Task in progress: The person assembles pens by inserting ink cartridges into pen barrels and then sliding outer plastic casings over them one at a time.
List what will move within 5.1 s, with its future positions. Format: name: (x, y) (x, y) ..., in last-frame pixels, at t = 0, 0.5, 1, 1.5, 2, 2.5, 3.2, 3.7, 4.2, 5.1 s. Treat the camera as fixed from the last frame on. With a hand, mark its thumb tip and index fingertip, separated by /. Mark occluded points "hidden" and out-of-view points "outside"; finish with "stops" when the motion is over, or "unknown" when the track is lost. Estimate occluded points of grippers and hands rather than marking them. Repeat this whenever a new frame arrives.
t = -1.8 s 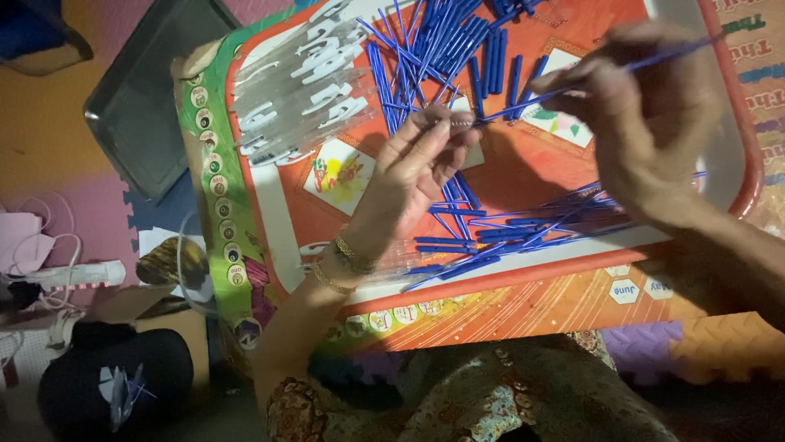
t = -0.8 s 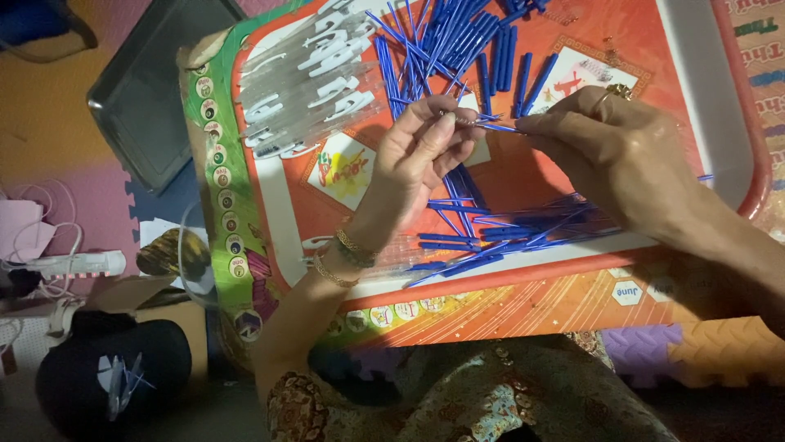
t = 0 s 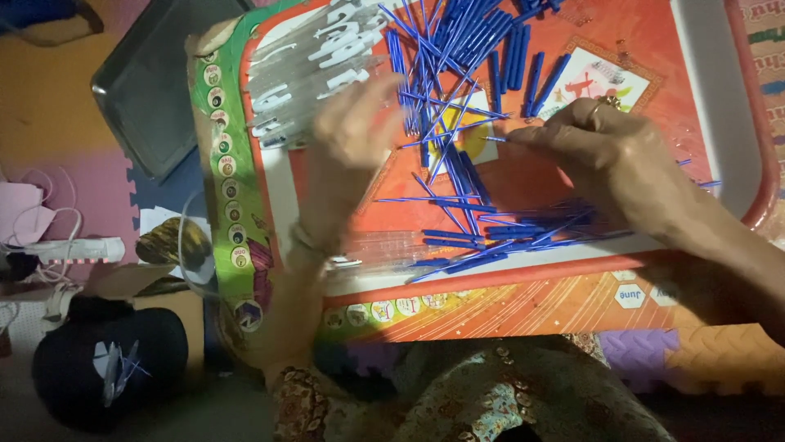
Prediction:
thin blue ink refill: (503, 140) (494, 137) (487, 140) (497, 151) (432, 70) hidden hidden hidden hidden hidden
small metal spring: (493, 139) (485, 136) (475, 140) hidden hidden hidden hidden hidden hidden hidden
clear pen barrel with white clip: (350, 104) (352, 125) (417, 150) (452, 148) (429, 130) (439, 133) (435, 147) (440, 155) (458, 159) (453, 144)
blue plastic pen tube: (549, 85) (549, 85) (549, 85) (549, 85) (549, 85) (532, 90) (497, 138) (518, 123) (514, 137) (501, 116)
left hand: (404, 109)/(403, 83) (381, 121)/(375, 109) (439, 161)/(446, 134) (458, 158)/(457, 140) (447, 143)/(458, 125) (455, 149)/(456, 108) (468, 162)/(462, 138) (474, 168)/(474, 129) (478, 177)/(478, 148) (474, 168)/(471, 127)
right hand: (551, 144)/(516, 138) (540, 142)/(506, 129) (557, 134)/(505, 127) (470, 127)/(496, 152) unknown

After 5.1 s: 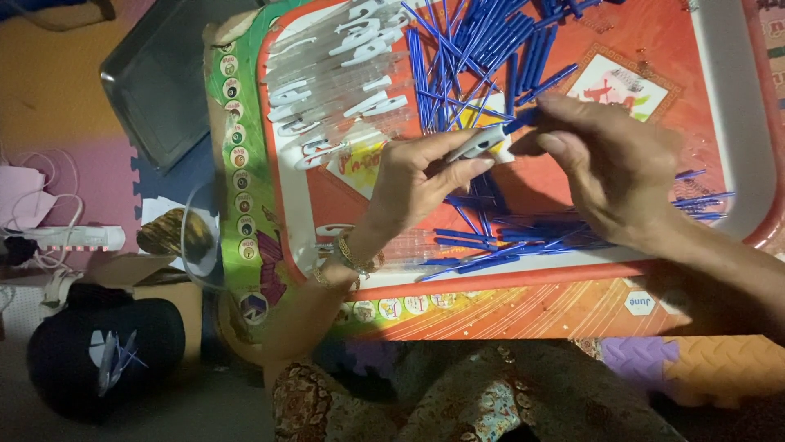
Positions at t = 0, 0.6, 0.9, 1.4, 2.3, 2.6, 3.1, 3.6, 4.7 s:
clear pen barrel with white clip: (470, 147) (474, 152) (478, 151) (477, 140) (482, 147) (491, 158) (502, 161) (499, 165) (497, 173)
blue plastic pen tube: (520, 122) (513, 134) (512, 129) (510, 121) (531, 122) (547, 129) (570, 140) hidden (553, 164)
left hand: (488, 172)/(487, 131) (493, 172)/(494, 133) (494, 174)/(490, 132) (488, 164)/(487, 129) (488, 175)/(492, 132) (493, 181)/(496, 145) (501, 188)/(508, 144) (502, 185)/(510, 148) (499, 193)/(510, 161)
right hand: (541, 143)/(542, 108) (524, 130)/(520, 123) (524, 131)/(533, 125) (519, 140)/(519, 109) (545, 114)/(542, 110) (528, 145)/(528, 130) (582, 121)/(588, 118) (551, 151)/(548, 142) (536, 169)/(542, 153)

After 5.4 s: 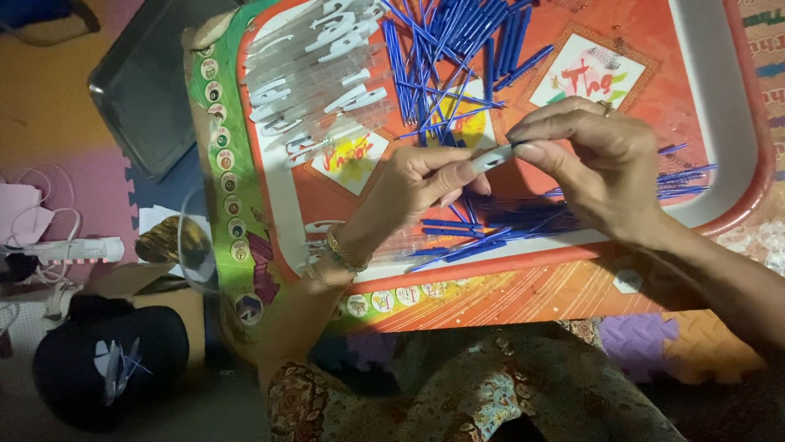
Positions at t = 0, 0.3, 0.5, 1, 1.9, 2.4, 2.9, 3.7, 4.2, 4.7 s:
clear pen barrel with white clip: (481, 162) (484, 161) (480, 163) (481, 161) (456, 163) (460, 164) (468, 168) (460, 163) (472, 167) (473, 167)
blue plastic pen tube: hidden hidden hidden (523, 144) (535, 121) (529, 132) (502, 157) hidden hidden hidden
left hand: (474, 166)/(485, 191) (478, 171)/(485, 195) (488, 186)/(479, 177) (483, 181)/(487, 170) (469, 173)/(487, 138) (475, 176)/(493, 139) (486, 187)/(490, 149) (477, 178)/(482, 148) (483, 189)/(493, 152) (484, 188)/(495, 173)
right hand: (520, 149)/(517, 138) (520, 147)/(524, 146) (523, 144)/(525, 141) (551, 122)/(550, 131) (575, 105)/(569, 82) (551, 123)/(549, 108) (514, 155)/(522, 149) (500, 169)/(497, 151) (514, 154)/(509, 145) (512, 156)/(504, 139)

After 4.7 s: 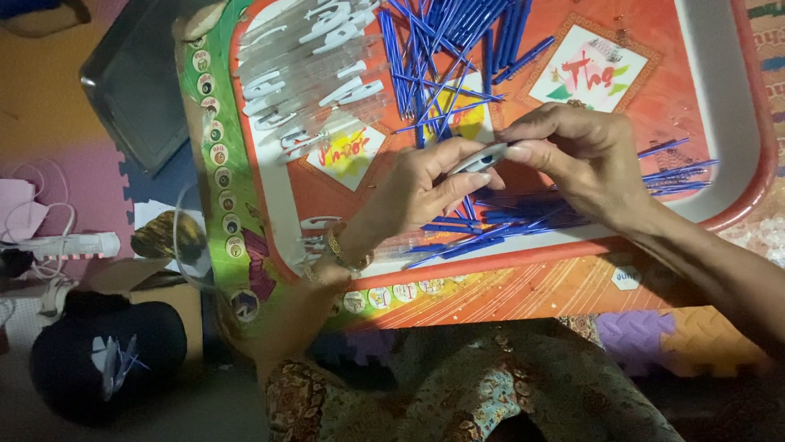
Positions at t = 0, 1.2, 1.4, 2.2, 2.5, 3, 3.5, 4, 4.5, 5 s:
clear pen barrel with white clip: (473, 161) (119, 226) hidden hidden hidden hidden hidden hidden hidden hidden
thin blue ink refill: hidden hidden hidden hidden (428, 147) (424, 149) (397, 140) (398, 143) stops
small metal spring: hidden hidden hidden hidden hidden hidden hidden (595, 84) (565, 106) (496, 159)
left hand: (484, 182)/(496, 167) (136, 228)/(132, 222) (157, 244)/(153, 232) (387, 147)/(393, 120) (414, 154)/(376, 92) (410, 140)/(418, 121) (369, 129)/(378, 104) (372, 135)/(383, 115) stops
right hand: (513, 150)/(504, 132) (514, 127)/(512, 104) (520, 130)/(515, 116) (503, 132)/(488, 112) (475, 168)/(477, 164) (616, 69)/(617, 43) (685, 12)/(669, 34) (597, 93)/(603, 76) (566, 118)/(571, 110) (507, 171)/(507, 159)

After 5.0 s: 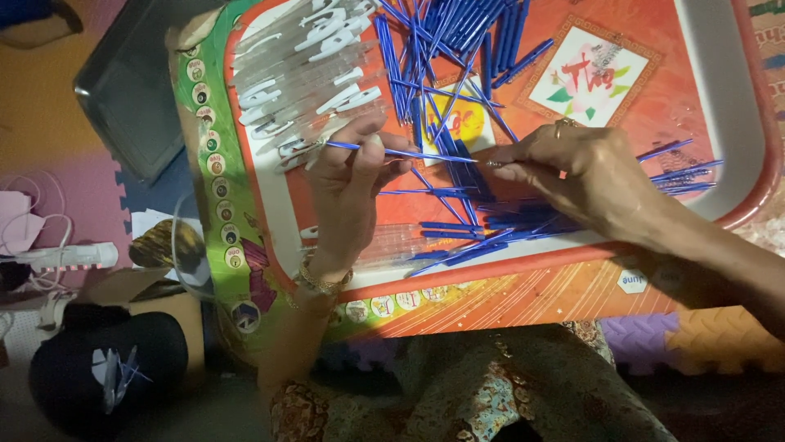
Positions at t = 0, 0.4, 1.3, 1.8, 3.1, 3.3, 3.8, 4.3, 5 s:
thin blue ink refill: (402, 152) (406, 154) (412, 166) (543, 111) (653, 54) (628, 127) (639, 142) (699, 62) hidden
small metal spring: (494, 163) (483, 165) (476, 178) hidden (526, 122) (506, 145) (501, 139) hidden hidden
clear pen barrel with white clip: hidden hidden hidden hidden (350, 137) (398, 120) (423, 114) (503, 121) (483, 137)
left hand: (373, 144)/(384, 125) (381, 146)/(391, 123) (396, 158)/(407, 134) (484, 81)/(487, 41) (337, 106)/(331, 78) (342, 98)/(352, 71) (362, 103)/(369, 80) (426, 147)/(427, 138) (464, 162)/(469, 138)
right hand: (506, 175)/(505, 163) (497, 178)/(486, 159) (482, 187)/(476, 175) (531, 137)/(534, 130) (539, 116)/(540, 110) (521, 158)/(527, 136) (520, 154)/(533, 133) (592, 86)/(601, 76) (574, 110)/(530, 52)

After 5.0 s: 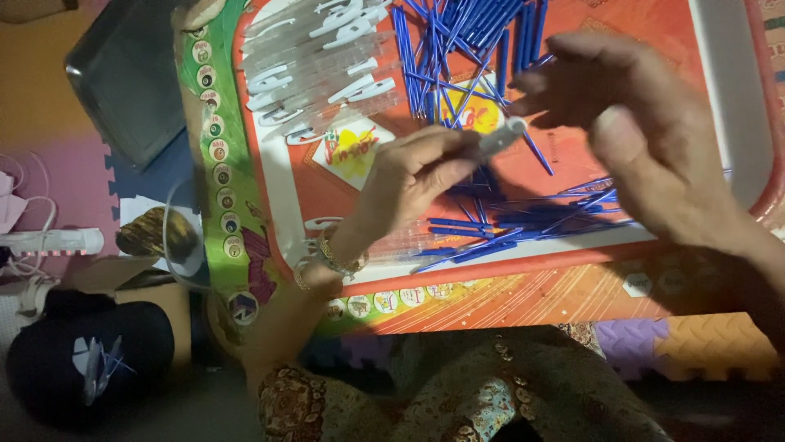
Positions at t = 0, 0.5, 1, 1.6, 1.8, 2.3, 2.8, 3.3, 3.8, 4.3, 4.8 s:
clear pen barrel with white clip: (491, 142) (442, 110) (468, 150) (469, 163) (466, 163) (465, 173) (466, 167) (467, 165) (472, 166) (476, 166) (474, 147)
blue plastic pen tube: hidden (474, 158) (540, 106) (536, 119) (527, 119) (526, 138) (516, 136) (499, 144) hidden hidden hidden
left hand: (470, 166)/(477, 142) (436, 137)/(445, 96) (461, 173)/(469, 127) (466, 180)/(482, 134) (463, 181)/(485, 133) (461, 187)/(485, 148) (457, 180)/(483, 139) (458, 179)/(486, 143) (468, 180)/(494, 163) (473, 178)/(496, 146) (473, 150)/(500, 127)
right hand: (594, 120)/(549, 60) (496, 167)/(487, 143) (548, 99)/(554, 74) (534, 119)/(551, 102) (542, 120)/(533, 93) (524, 148)/(528, 129) (511, 150)/(524, 119) (501, 156)/(499, 141) (509, 151)/(508, 149) (510, 154)/(507, 145) (508, 144)/(504, 121)

